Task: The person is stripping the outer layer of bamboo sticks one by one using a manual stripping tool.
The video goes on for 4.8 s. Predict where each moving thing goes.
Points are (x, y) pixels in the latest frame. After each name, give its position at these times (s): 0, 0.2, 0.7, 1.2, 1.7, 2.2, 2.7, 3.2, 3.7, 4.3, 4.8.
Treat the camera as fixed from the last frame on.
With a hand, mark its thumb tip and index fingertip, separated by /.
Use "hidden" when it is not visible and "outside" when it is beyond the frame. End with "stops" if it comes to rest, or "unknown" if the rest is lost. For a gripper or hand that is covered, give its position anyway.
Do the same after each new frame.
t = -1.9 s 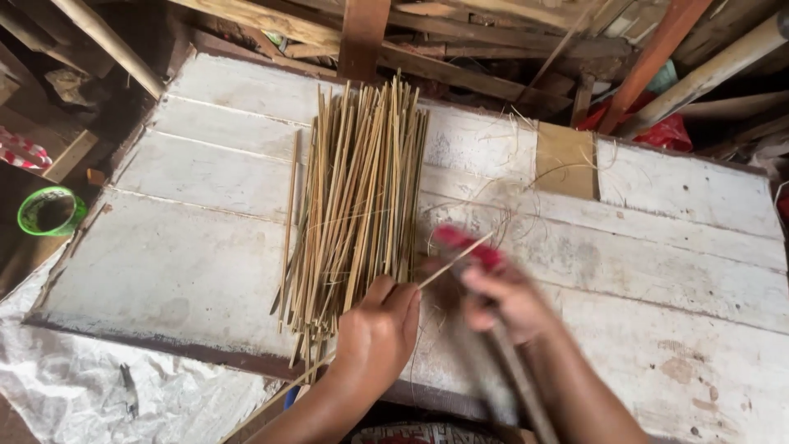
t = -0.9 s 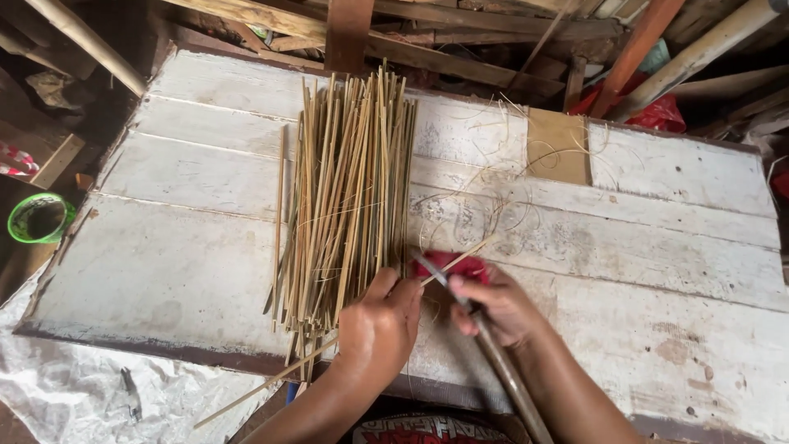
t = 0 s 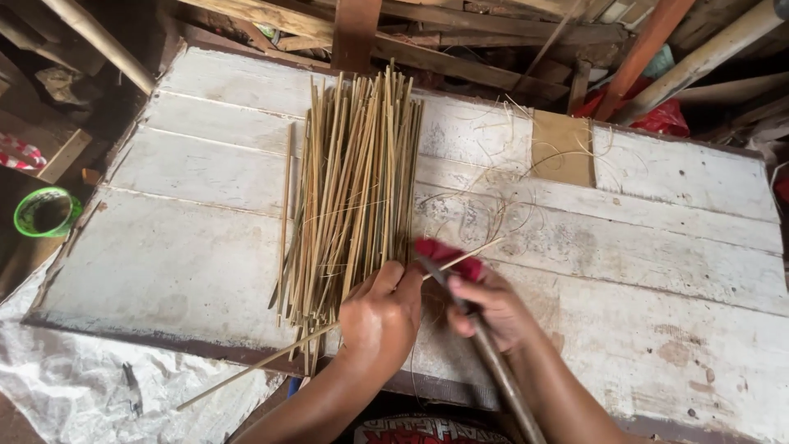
long-handled knife: (489, 350) (518, 345) (552, 331) (554, 318) (586, 309) (503, 337) (525, 321) (597, 282) (489, 341) (595, 280) (556, 305)
thin bamboo stick: (345, 322) (340, 323) (410, 235) (520, 222) (487, 252) (476, 224) (477, 212) (477, 245) (477, 217) (460, 222) (479, 226)
left hand: (421, 271)/(423, 267) (410, 279)/(409, 294) (423, 230)/(419, 223) (425, 319)/(434, 293) (392, 336)/(400, 344) (404, 295)/(410, 298) (399, 290)/(405, 281) (377, 314)/(384, 310) (398, 283)/(408, 275) (365, 300)/(370, 293) (380, 300)/(387, 293)
right hand: (448, 286)/(431, 254) (484, 264)/(466, 252) (566, 240)/(500, 213) (536, 233)/(512, 213) (559, 206)/(533, 189) (449, 261)/(430, 250) (482, 240)/(460, 201) (583, 186)/(553, 166) (431, 268)/(427, 277) (576, 190)/(556, 183) (514, 211)/(485, 201)

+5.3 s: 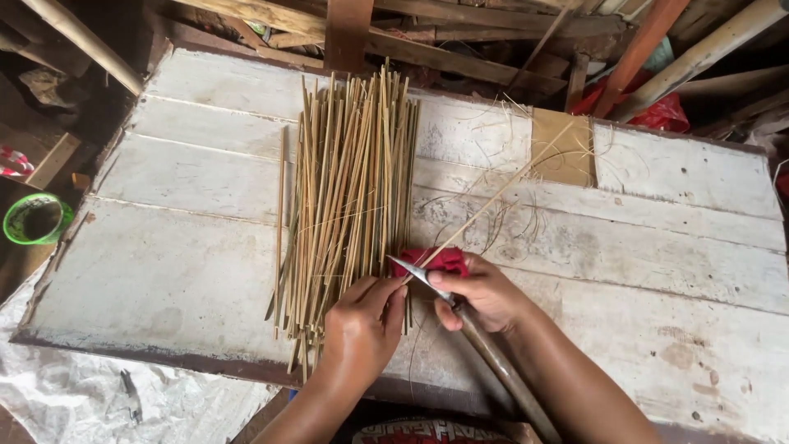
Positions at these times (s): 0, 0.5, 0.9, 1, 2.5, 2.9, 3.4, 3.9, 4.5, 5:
long-handled knife: (485, 345) (612, 268) (485, 339) (486, 332) (620, 271) (520, 274) (342, 220) (326, 229) (531, 248) (603, 306)
thin bamboo stick: (475, 217) (462, 246) (470, 210) (467, 208) (414, 235) (408, 195) (176, 168) (179, 169) (191, 188) (191, 188)
left hand: (396, 291)/(401, 280) (358, 320)/(363, 316) (391, 278)/(394, 273) (390, 277)/(391, 276) (317, 304)/(322, 302) (328, 297)/(334, 288) (158, 278)/(168, 265) (170, 255)/(164, 244) (375, 246)/(357, 214) (494, 244)/(493, 242)
right hand: (430, 281)/(431, 282) (615, 161)/(586, 141) (435, 255)/(421, 243) (431, 257)/(436, 264) (627, 167)/(621, 141) (470, 157)/(453, 138) (231, 103)/(231, 105) (253, 116)/(257, 113) (471, 131)/(466, 118) (571, 203)/(560, 180)

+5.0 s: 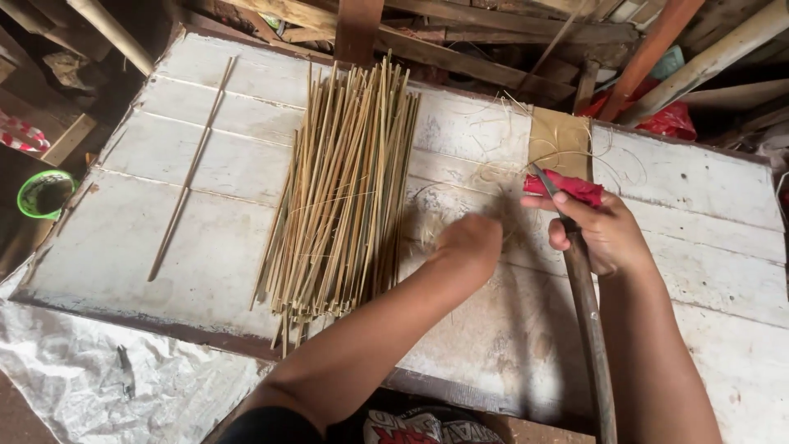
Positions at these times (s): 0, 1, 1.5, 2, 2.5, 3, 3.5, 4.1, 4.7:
long-handled knife: (586, 298) (561, 317) (556, 344) (504, 357) (600, 306) (576, 316) (518, 350) (489, 357) (504, 351)
thin bamboo stick: hidden (425, 65) (503, 245) (507, 231) (462, 238) (468, 254) (472, 245) (468, 245) (459, 241)
tangle of bamboo shavings: (475, 207) (547, 148) stops
left hand: (484, 239)/(485, 238) (414, 165)/(418, 148) (453, 284)/(465, 265) (435, 292)/(443, 279) (389, 312)/(401, 300) (398, 319)/(410, 304) (401, 314)/(414, 303) (408, 307)/(422, 303) (402, 311)/(417, 283)
right hand: (557, 197)/(548, 175) (521, 229)/(501, 209) (555, 270)/(542, 219) (464, 291)/(443, 267) (587, 203)/(581, 193) (548, 204)/(526, 192) (465, 268)/(451, 266) (438, 291)/(423, 283) (459, 274)/(446, 251)

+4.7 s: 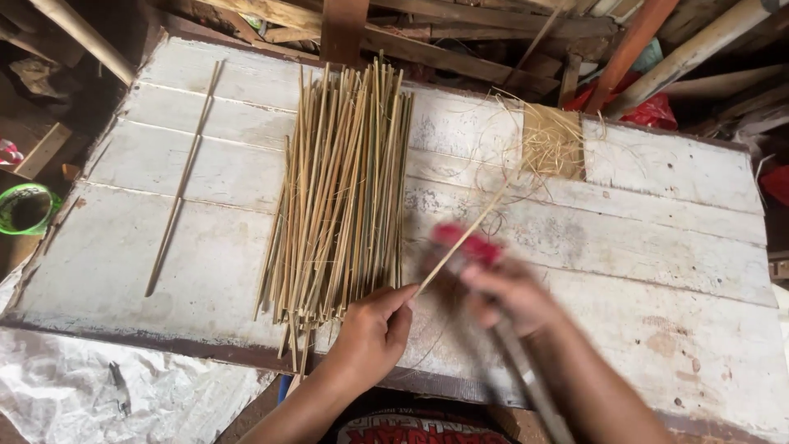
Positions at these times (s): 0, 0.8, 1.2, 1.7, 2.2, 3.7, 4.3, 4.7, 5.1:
long-handled knife: (512, 345) (498, 350) (572, 309) (587, 306) (534, 334) (564, 311) (563, 301) (485, 343) (583, 271)
thin bamboo stick: (464, 238) (455, 250) (451, 249) (472, 263) (467, 248) (462, 255) (461, 251) (447, 239) (439, 241)
left hand: (408, 310)/(423, 281) (403, 319)/(422, 309) (387, 328)/(398, 306) (391, 338)/(406, 317) (399, 315)/(410, 303) (407, 309)/(420, 304) (405, 307)/(415, 301) (399, 290)/(404, 279) (380, 298)/(387, 289)
right hand: (466, 271)/(450, 247) (444, 282)/(421, 260) (539, 212)/(522, 176) (559, 191)/(542, 188) (487, 249)/(462, 234) (529, 212)/(495, 203) (530, 202)/(492, 197) (438, 267)/(418, 251) (571, 159)/(557, 157)

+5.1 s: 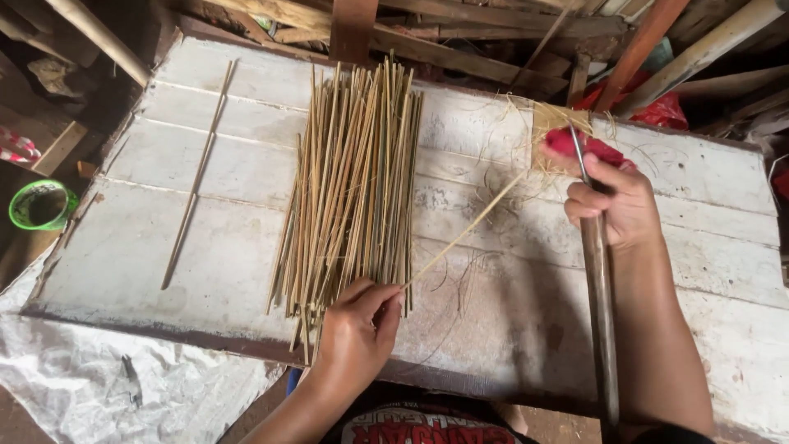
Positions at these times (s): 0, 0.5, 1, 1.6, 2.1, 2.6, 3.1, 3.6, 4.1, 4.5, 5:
long-handled knife: (598, 274) (580, 280) (523, 323) (545, 308) (563, 293) (495, 336) (499, 332) (569, 304) (528, 332) (511, 329) (522, 331)
thin bamboo stick: (454, 242) (471, 240) (435, 235) (448, 245) (420, 273) (395, 283) (386, 297) (400, 283) (138, 124) (388, 256) (453, 246)
left hand: (395, 297)/(402, 289) (411, 294)/(417, 284) (403, 273)/(404, 269) (420, 283)/(418, 267) (414, 286)/(422, 278) (408, 277)/(411, 272) (412, 279)/(412, 272) (402, 292)/(411, 289) (277, 248)/(250, 229) (382, 263)/(383, 256) (421, 282)/(424, 270)
right hand: (587, 162)/(573, 161) (553, 173)/(521, 157) (490, 241)/(477, 227) (493, 224)/(486, 215) (544, 195)/(528, 170) (446, 270)/(446, 280) (451, 261)/(437, 241) (562, 222)/(547, 182) (514, 247)/(483, 231) (490, 256)/(465, 220) (483, 236)/(467, 216)

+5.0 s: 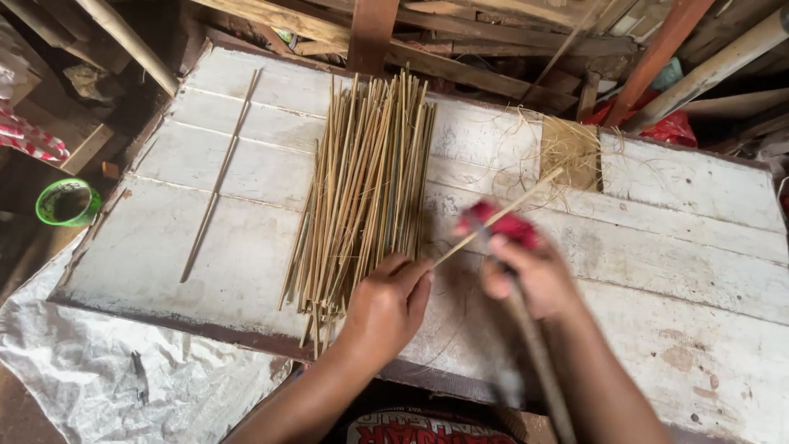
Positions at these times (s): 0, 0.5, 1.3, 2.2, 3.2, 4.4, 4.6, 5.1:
long-handled knife: (528, 327) (567, 291) (564, 315) (487, 351) (500, 349) (573, 301) (610, 281) (619, 285)
thin bamboo stick: (462, 243) (472, 251) (468, 251) (466, 247) (465, 254) (482, 247) (481, 248) (486, 255)
left hand: (430, 277)/(433, 266) (429, 294)/(439, 283) (424, 294)/(435, 291) (419, 295)/(428, 302) (428, 300)/(443, 294) (432, 306)/(445, 287) (427, 306)/(442, 296) (409, 330)/(426, 319)
right hand: (492, 234)/(476, 215) (555, 195)/(544, 172) (526, 210)/(498, 206) (443, 290)/(437, 293) (456, 290)/(448, 292) (537, 203)/(503, 196) (610, 170)/(584, 144) (609, 169)/(585, 166)

